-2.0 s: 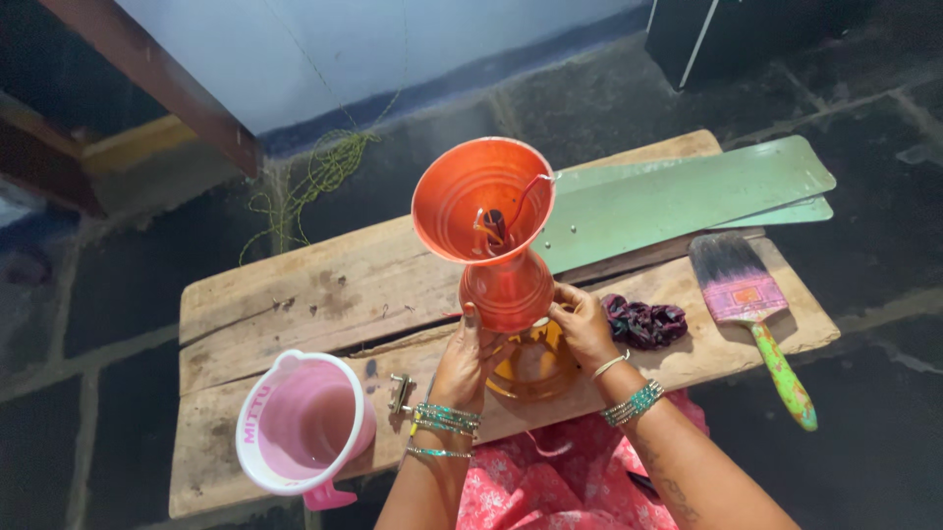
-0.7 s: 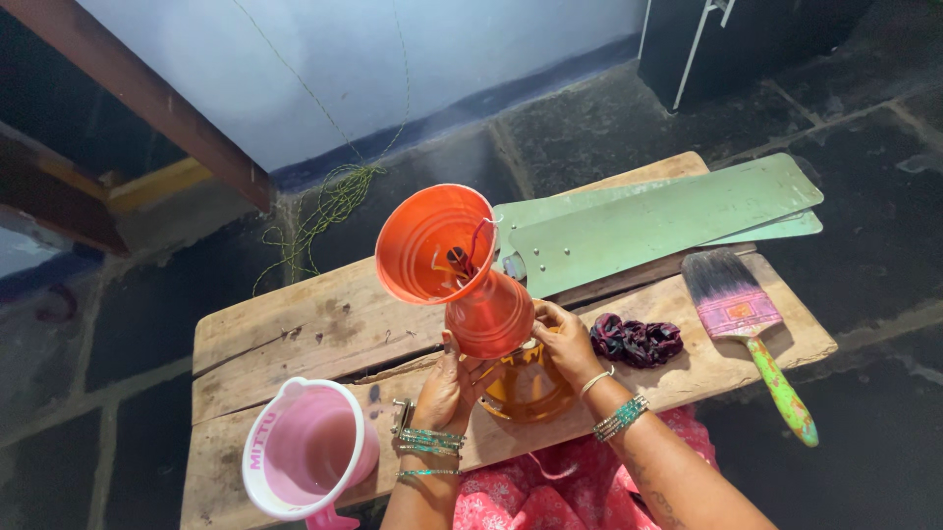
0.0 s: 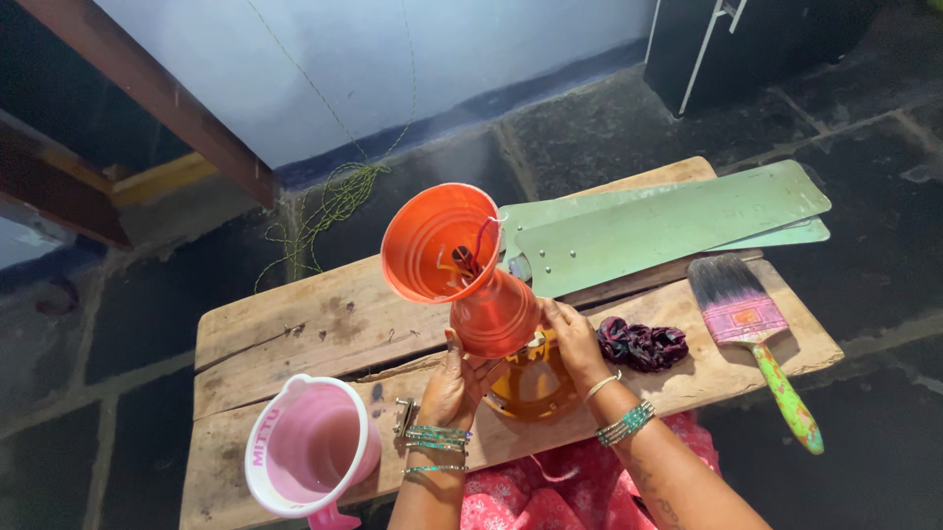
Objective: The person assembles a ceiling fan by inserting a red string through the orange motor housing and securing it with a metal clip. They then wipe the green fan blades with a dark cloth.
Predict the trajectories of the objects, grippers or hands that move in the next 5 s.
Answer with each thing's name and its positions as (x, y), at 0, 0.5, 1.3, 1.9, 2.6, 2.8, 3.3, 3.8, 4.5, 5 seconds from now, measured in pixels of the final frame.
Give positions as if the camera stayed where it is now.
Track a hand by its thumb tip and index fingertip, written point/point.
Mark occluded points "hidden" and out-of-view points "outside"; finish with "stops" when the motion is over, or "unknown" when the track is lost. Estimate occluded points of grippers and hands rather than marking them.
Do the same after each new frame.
orange ceiling fan motor with downrod and canopies: (489, 306) (489, 306) (506, 314) (508, 306) (503, 288) (481, 278) (456, 289) stops
left hand: (447, 332)/(487, 322) (446, 331)/(487, 320) (457, 322)/(495, 320) (492, 343)/(484, 312) (530, 311)/(462, 279) (500, 296)/(448, 274) (474, 297)/(419, 279) stops
right hand: (546, 304)/(532, 310) (541, 318)/(532, 314) (540, 335)/(536, 320) (538, 343)/(539, 288) (545, 328)/(541, 284) (538, 332)/(532, 299) (517, 330)/(521, 319) (524, 350)/(505, 329) (514, 330)/(517, 335) (501, 331)/(510, 326)

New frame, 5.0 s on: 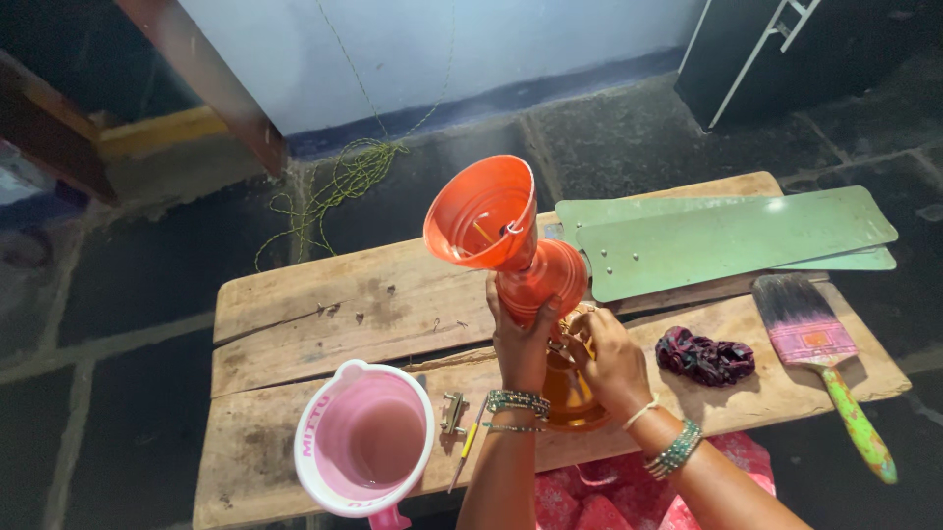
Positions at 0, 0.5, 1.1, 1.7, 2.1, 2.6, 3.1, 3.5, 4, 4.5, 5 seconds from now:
orange ceiling fan motor with downrod and canopies: (533, 280) (535, 277) (539, 280) (558, 291) (585, 317) (584, 330) stops
left hand: (556, 296)/(494, 270) (555, 299)/(497, 270) (559, 301)/(498, 270) (580, 316)/(512, 277) (609, 358)/(525, 306) (480, 467)/(476, 455) (461, 472)/(452, 455) (468, 449)/(457, 445) (470, 363)/(466, 356) (466, 321)/(462, 310) (477, 344)/(480, 346)
right hand: (576, 327)/(582, 323) (584, 333)/(581, 326) (573, 343)/(577, 323) (580, 351)/(585, 335) (605, 370)/(610, 353) (614, 417)/(604, 410) (624, 427)/(615, 424) (609, 428)/(600, 425) (612, 419)/(598, 418) (589, 411)/(581, 410) (580, 404)/(572, 403)

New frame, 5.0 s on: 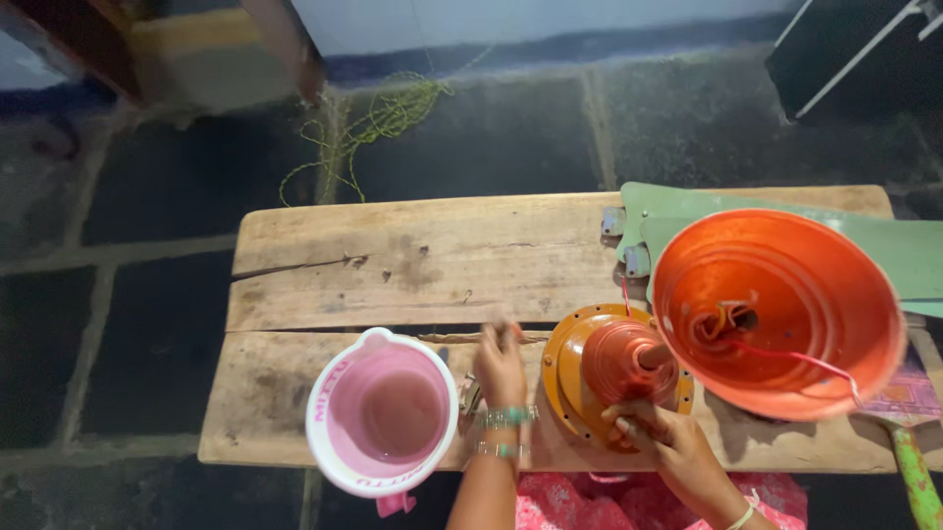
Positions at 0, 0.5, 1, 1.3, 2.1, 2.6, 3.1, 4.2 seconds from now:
orange ceiling fan motor with downrod and canopies: (663, 353) (663, 353) (663, 353) (659, 350) (716, 366) (721, 351) (717, 342) (725, 337)
small metal clip: hidden (621, 465) outside outside (742, 456) hidden hidden hidden
left hand: (512, 331)/(515, 333) (619, 463)/(608, 416) (628, 468)/(610, 429) (650, 399)/(605, 337) (720, 349)/(665, 305) (722, 331)/(678, 288) stops
right hand: (622, 422)/(611, 418) (637, 459)/(627, 453) (743, 529)/(728, 507) outside/(760, 510) (746, 463)/(734, 446) (690, 376)/(687, 362) (668, 359)/(675, 351) (671, 365)/(675, 352)

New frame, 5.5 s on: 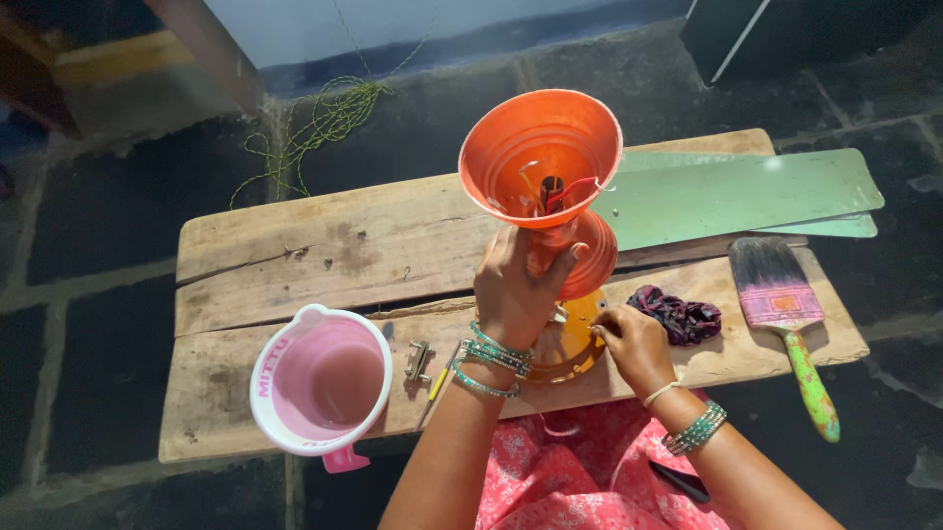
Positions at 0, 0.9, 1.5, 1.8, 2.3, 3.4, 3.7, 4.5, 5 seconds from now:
left hand: (580, 249)/(544, 219) (579, 251)/(542, 218) (576, 252)/(540, 217) (576, 252)/(539, 217) (577, 251)/(541, 213) (567, 250)/(531, 211) (565, 250)/(528, 215) (510, 307)/(517, 299) (523, 319)/(524, 314)
right hand: (596, 328)/(598, 319) (601, 332)/(601, 325) (602, 333)/(603, 325) (600, 325)/(602, 316) (582, 300)/(577, 284) (585, 311)/(554, 298) (571, 319)/(538, 303) (546, 325)/(532, 309) (550, 327)/(534, 308)

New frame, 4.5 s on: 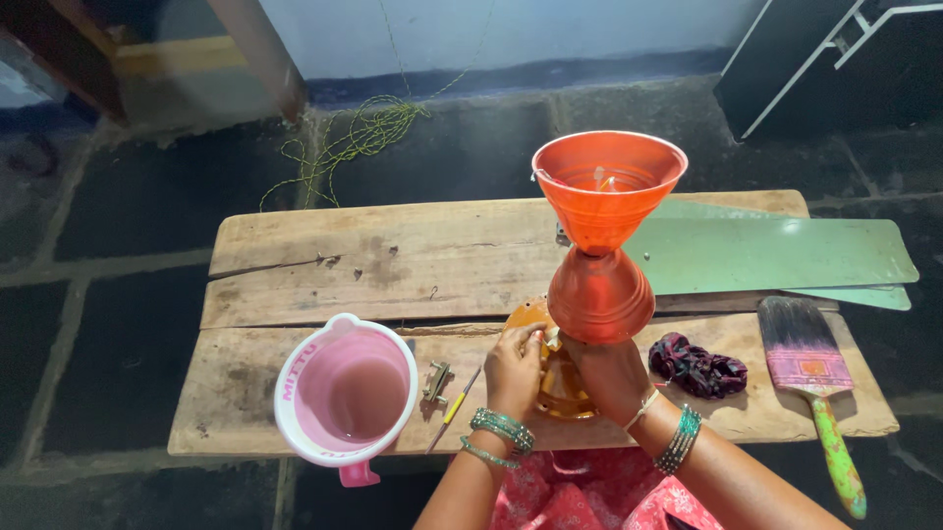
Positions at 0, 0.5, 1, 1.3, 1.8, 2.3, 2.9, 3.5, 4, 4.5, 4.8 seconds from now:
orange ceiling fan motor with downrod and canopies: (598, 280) (590, 282) (591, 284) (594, 299) (588, 304) (583, 315) (583, 315) (583, 315) (583, 315) (583, 315) (589, 310)
small metal clip: hidden hidden hidden hidden hidden (582, 451) (622, 502) (628, 512) (631, 513) (642, 473) (662, 440)
left hand: (538, 332)/(545, 325) (550, 345)/(551, 341) (550, 349)/(552, 341) (562, 356)/(558, 348) (574, 379)/(574, 372) (580, 444)/(578, 456) (610, 495)/(614, 496) (628, 524)/(626, 512) (619, 513)/(624, 506) (580, 441)/(579, 417) (598, 379)/(546, 310)
right hand: (571, 354)/(560, 336) (575, 356)/(562, 335) (584, 355)/(578, 342) (592, 353)/(597, 346) (607, 386)/(598, 369) (612, 470)/(601, 452) (646, 525)/(647, 512) (650, 528)/(649, 512) outside/(654, 515) (649, 480)/(654, 470) (663, 445)/(666, 437)

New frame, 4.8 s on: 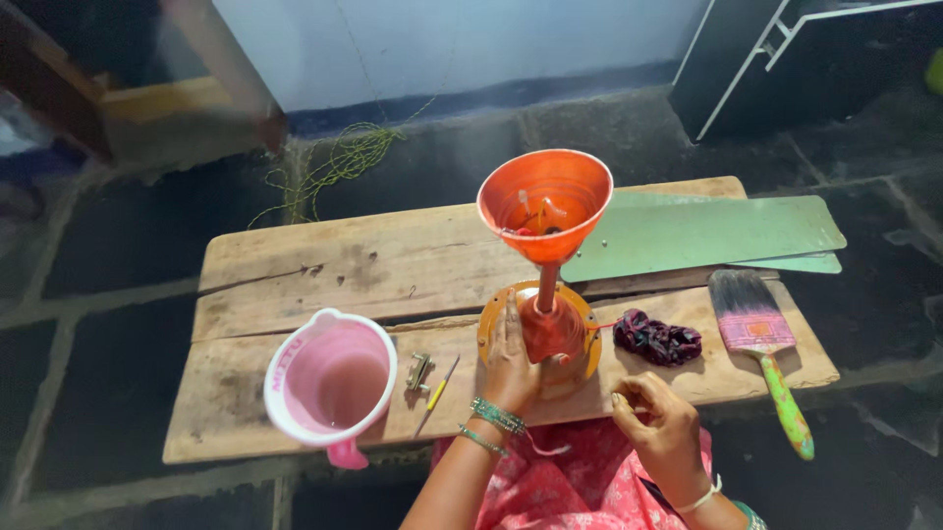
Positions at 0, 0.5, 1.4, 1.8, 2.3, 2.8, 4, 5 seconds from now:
orange ceiling fan motor with downrod and canopies: (548, 291) (552, 284) (562, 275) (560, 275) (560, 275) (561, 275) (563, 275) (551, 284)
small metal clip: (614, 395) (601, 371) hidden hidden hidden hidden hidden hidden
left hand: (560, 352)/(508, 293) (566, 309)/(530, 271) (574, 295)/(541, 235) (573, 295)/(538, 233) (573, 293)/(537, 232) (573, 295)/(536, 233) (576, 296)/(540, 235) (563, 308)/(526, 244)
right hand: (615, 398)/(617, 391) (603, 377)/(607, 368) (542, 346)/(554, 344) (543, 346)/(552, 336) (545, 347)/(549, 340) (548, 348)/(552, 337) (527, 328)/(538, 308) (553, 365)/(552, 350)

